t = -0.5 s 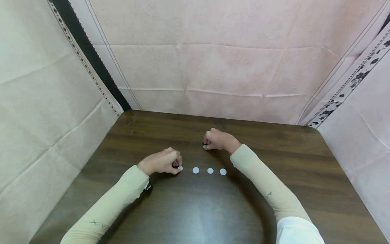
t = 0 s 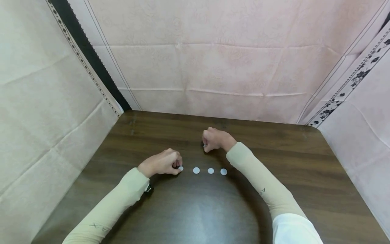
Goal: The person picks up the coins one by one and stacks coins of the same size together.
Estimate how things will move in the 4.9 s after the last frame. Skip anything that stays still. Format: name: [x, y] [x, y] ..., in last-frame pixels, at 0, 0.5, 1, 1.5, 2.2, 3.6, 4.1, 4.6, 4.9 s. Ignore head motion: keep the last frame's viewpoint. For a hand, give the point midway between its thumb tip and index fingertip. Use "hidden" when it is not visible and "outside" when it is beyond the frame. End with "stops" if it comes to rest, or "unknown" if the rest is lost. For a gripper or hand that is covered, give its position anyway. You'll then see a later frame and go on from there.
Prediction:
small silver coin: [204, 146] [206, 147] [205, 154] [200, 159] [186, 166] [181, 167] stops
right hand: [206, 148] [205, 149] [205, 155] [199, 161] [187, 169] [184, 170] stops

